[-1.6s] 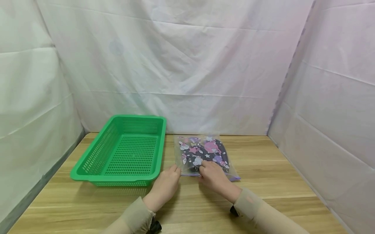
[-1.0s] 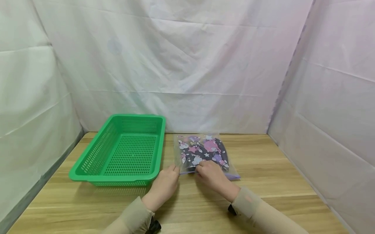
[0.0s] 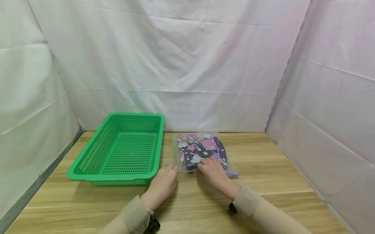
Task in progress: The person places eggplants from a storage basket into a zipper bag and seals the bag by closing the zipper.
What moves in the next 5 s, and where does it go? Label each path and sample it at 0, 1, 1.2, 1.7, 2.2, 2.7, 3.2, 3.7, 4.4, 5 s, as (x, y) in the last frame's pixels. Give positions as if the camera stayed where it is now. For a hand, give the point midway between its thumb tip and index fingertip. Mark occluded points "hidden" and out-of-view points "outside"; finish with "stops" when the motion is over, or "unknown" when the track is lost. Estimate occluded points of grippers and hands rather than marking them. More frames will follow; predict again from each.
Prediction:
right hand: (201, 172) (204, 172) (204, 171) (204, 171) (204, 172) (205, 171) (206, 172) stops

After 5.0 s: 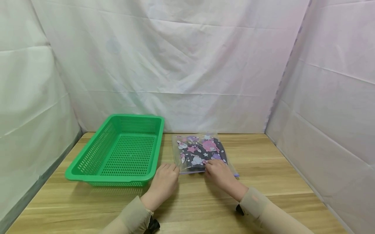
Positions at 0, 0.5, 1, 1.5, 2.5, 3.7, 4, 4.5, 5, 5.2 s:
right hand: (208, 173) (209, 173) (211, 173) (212, 173) (215, 173) (218, 174) (219, 174) (221, 174) (224, 174) (224, 174)

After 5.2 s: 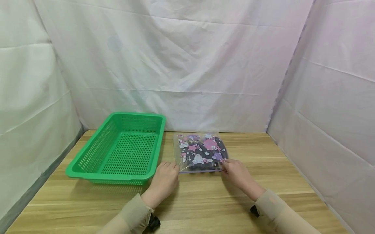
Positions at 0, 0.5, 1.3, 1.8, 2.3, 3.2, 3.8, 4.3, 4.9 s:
left hand: (175, 174) (174, 174) (175, 174) (175, 173) (175, 173) (174, 176) (174, 178) (176, 179) (167, 171)
right hand: (225, 173) (227, 172) (231, 172) (232, 172) (236, 171) (237, 174) (237, 176) (233, 174) (224, 170)

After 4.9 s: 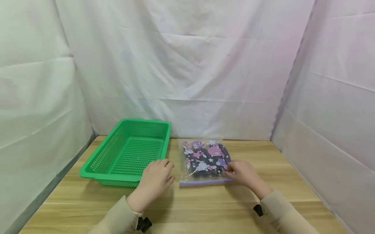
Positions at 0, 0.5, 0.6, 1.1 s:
left hand: (173, 173) (165, 168) (167, 167) unknown

